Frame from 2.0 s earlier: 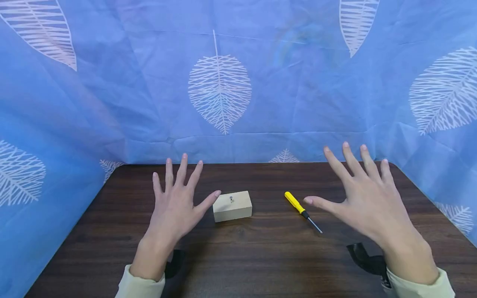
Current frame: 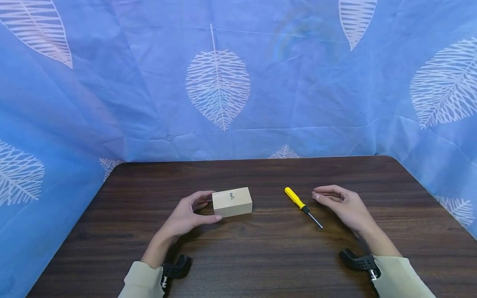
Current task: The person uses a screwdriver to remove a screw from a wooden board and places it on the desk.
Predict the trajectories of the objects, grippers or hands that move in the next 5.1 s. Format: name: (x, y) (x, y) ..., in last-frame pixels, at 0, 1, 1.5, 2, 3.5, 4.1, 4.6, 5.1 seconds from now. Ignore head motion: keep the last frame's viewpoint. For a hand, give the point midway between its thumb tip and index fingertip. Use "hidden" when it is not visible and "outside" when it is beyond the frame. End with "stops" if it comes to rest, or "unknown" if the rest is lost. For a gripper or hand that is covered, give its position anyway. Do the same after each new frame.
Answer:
yellow-handled screwdriver: (302, 206) (303, 206) (303, 205) (308, 192) (260, 167) (235, 169) (230, 172) (225, 173)
right hand: (319, 191) (303, 197) (303, 202) (311, 186) (270, 164) (244, 167) (237, 172) (230, 172)

